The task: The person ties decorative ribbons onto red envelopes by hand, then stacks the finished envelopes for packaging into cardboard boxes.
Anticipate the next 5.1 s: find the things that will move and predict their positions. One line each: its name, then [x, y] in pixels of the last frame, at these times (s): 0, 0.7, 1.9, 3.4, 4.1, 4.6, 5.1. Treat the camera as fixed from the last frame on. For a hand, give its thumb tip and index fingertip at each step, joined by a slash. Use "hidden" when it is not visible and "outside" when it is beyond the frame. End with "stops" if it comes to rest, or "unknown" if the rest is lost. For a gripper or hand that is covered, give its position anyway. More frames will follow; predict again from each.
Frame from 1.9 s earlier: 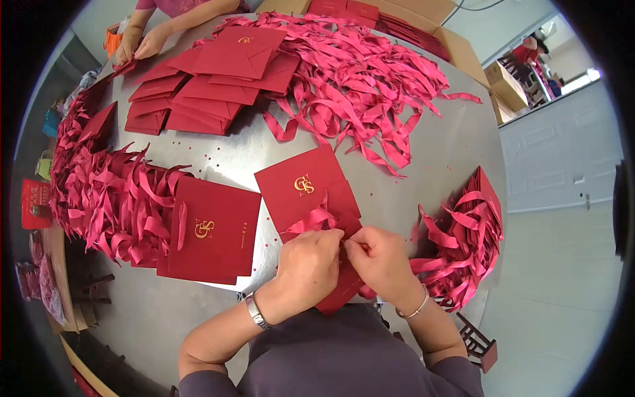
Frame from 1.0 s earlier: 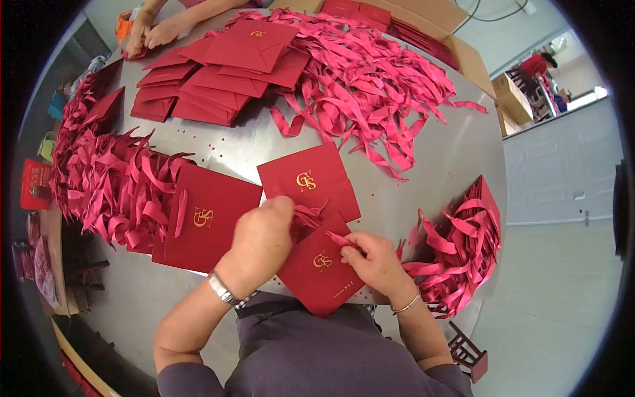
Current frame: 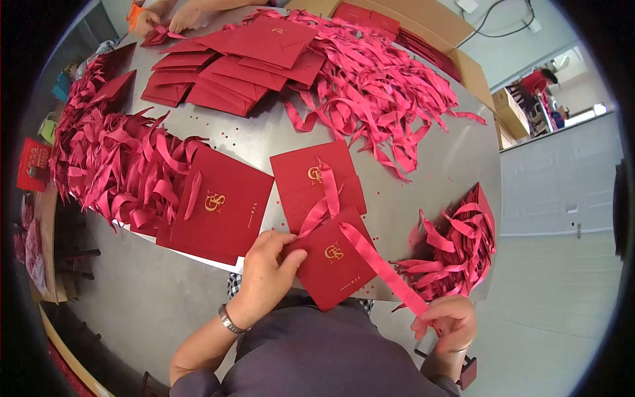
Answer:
red paper gift bag with gold logo: [335, 258] [341, 264] [349, 264] [347, 273] [354, 275] [355, 274] [346, 265]
pink satin ribbon: [377, 263] [363, 243] [351, 220] [327, 239] [359, 252] [359, 247] [347, 241]
left hand: [297, 254]/[293, 239] [311, 251]/[310, 241] [315, 252]/[322, 245] [288, 197]/[297, 182] [360, 245]/[354, 239] [353, 245]/[355, 240] [333, 217]/[326, 204]
right hand: [425, 348]/[420, 310] [333, 265]/[334, 263] [327, 254]/[333, 259] [354, 246]/[349, 239] [353, 224]/[359, 222] [374, 196]/[373, 202] [345, 269]/[362, 245]

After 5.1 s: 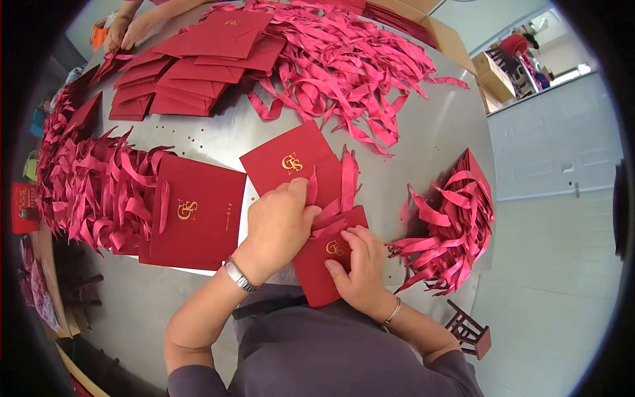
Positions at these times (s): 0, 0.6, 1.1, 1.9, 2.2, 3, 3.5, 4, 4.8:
red paper gift bag with gold logo: [333, 255] [335, 253] [317, 247] [208, 215] stops
red paper gift bag with gold logo: [293, 169] [293, 169] [293, 169] [310, 184] [328, 214] [319, 249] [309, 251] stops
pink satin ribbon: [330, 229] [331, 224] [313, 242] [174, 210] stops
pink satin ribbon: hidden hidden hidden hidden [330, 138] [322, 209] [361, 246] [332, 227] [317, 227]
left hand: [310, 206]/[301, 193] [295, 192]/[296, 178] [270, 264]/[249, 235] [262, 234]/[253, 205] [323, 191]/[321, 168] [305, 222]/[307, 206] [299, 223]/[299, 211] [305, 226]/[306, 216] [303, 227]/[306, 216]
right hand: [334, 259]/[347, 231] [343, 253]/[365, 220] [350, 231]/[349, 201] [328, 194]/[366, 147] [342, 221]/[372, 176] [379, 257]/[382, 239] [325, 168]/[327, 166] [325, 225]/[330, 224] [319, 230]/[326, 233]

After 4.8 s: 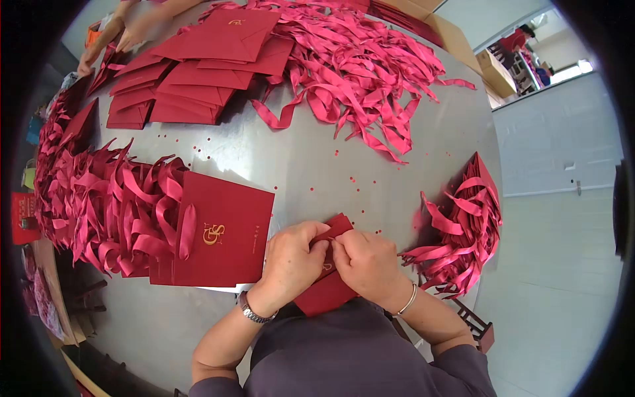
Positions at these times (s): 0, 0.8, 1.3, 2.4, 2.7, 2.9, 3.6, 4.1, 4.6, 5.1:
red paper gift bag with gold logo: [325, 268] [331, 277] [337, 274] [342, 273] [342, 273] [343, 274] [338, 276] [349, 259] [345, 272] [351, 270]
pink satin ribbon: [335, 241] [351, 245] [358, 256] [374, 257] [381, 261] [376, 257] [350, 244] [334, 244] [332, 232] [342, 216]
left hand: [321, 242]/[324, 230] [336, 237]/[347, 234] [315, 209]/[317, 202] [311, 258]/[310, 248] [310, 258]/[309, 248] [307, 258]/[310, 248] [312, 266]/[311, 255] [311, 271]/[306, 257] [316, 271]/[308, 261] [313, 260]/[314, 250]
right hand: [337, 244]/[345, 247] [341, 256]/[356, 241] [352, 253]/[359, 233] [414, 293]/[406, 275] [430, 326]/[427, 281] [420, 315]/[421, 276] [371, 297]/[369, 292] [346, 294]/[343, 282] [330, 292]/[334, 283] [331, 269]/[343, 273]

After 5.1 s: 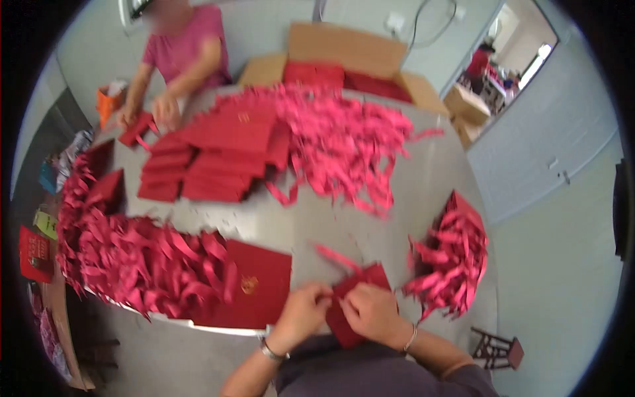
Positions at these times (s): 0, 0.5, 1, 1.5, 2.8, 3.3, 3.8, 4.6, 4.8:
red paper gift bag with gold logo: [359, 305] [353, 295] [354, 294] [354, 291] [359, 290] [359, 287] [352, 299] [357, 295] [355, 292]
pink satin ribbon: [345, 262] [338, 254] [334, 254] [333, 250] [332, 248] [334, 247] [341, 251] [335, 247] [332, 243]
left hand: [328, 300]/[328, 293] [321, 292]/[323, 285] [322, 294]/[324, 289] [322, 291]/[323, 284] [321, 291]/[322, 283] [318, 288]/[317, 281] [324, 289]/[325, 282] [324, 288]/[327, 279] [324, 287]/[328, 275]
right hand: [343, 303]/[353, 305] [339, 293]/[344, 292] [335, 292]/[343, 293] [336, 290]/[342, 289] [336, 287]/[340, 287] [340, 292]/[341, 287] [343, 290]/[349, 289] [337, 294]/[339, 289] [330, 286]/[337, 283]

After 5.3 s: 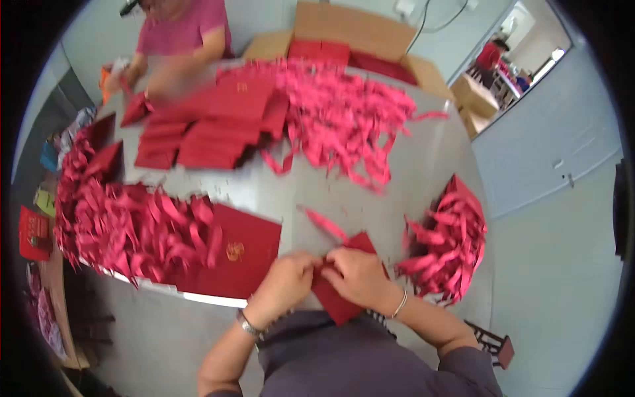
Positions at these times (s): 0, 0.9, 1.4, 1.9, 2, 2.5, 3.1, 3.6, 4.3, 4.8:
red paper gift bag with gold logo: [349, 278] [366, 281] [357, 278] [356, 281] [356, 282] [359, 287] [355, 279] [355, 276] [373, 288] [375, 291]
pink satin ribbon: [331, 229] [346, 239] [331, 237] [330, 244] [331, 245] [332, 263] [327, 265] [347, 264] [348, 238] [354, 236]
left hand: [312, 267]/[321, 263] [329, 275]/[332, 269] [315, 279]/[319, 271] [306, 270]/[306, 264] [300, 259]/[298, 253] [284, 240]/[283, 237] [271, 236]/[276, 227] [262, 228]/[264, 210] [355, 265]/[354, 260] [360, 279]/[355, 276]
right hand: [325, 273]/[332, 263] [339, 280]/[347, 267] [336, 283]/[337, 269] [332, 287]/[336, 271] [333, 287]/[336, 273] [344, 280]/[341, 271] [343, 284]/[341, 264] [360, 274]/[372, 247] [356, 245]/[361, 244] [358, 249]/[359, 253]

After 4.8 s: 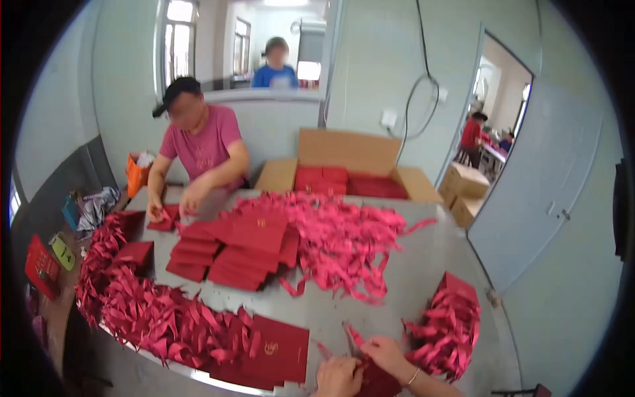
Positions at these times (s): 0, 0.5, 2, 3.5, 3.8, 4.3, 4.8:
red paper gift bag with gold logo: [377, 378] [370, 380] [366, 386] [365, 383] [366, 382] [366, 375] [375, 326]
pink satin ribbon: [357, 339] [350, 344] [355, 362] [352, 351] [352, 350] [351, 353] [365, 303]
left hand: [362, 369]/[358, 367] [361, 367]/[356, 366] [357, 372]/[354, 364] [352, 373]/[356, 362] [354, 371]/[355, 365] [349, 366]/[348, 361] [332, 370]/[329, 354]
right hand: [361, 349]/[363, 352] [356, 345]/[360, 348] [368, 322]/[360, 319] [359, 353]/[358, 349] [358, 355]/[358, 352] [372, 363]/[375, 343] [373, 356]/[374, 336]

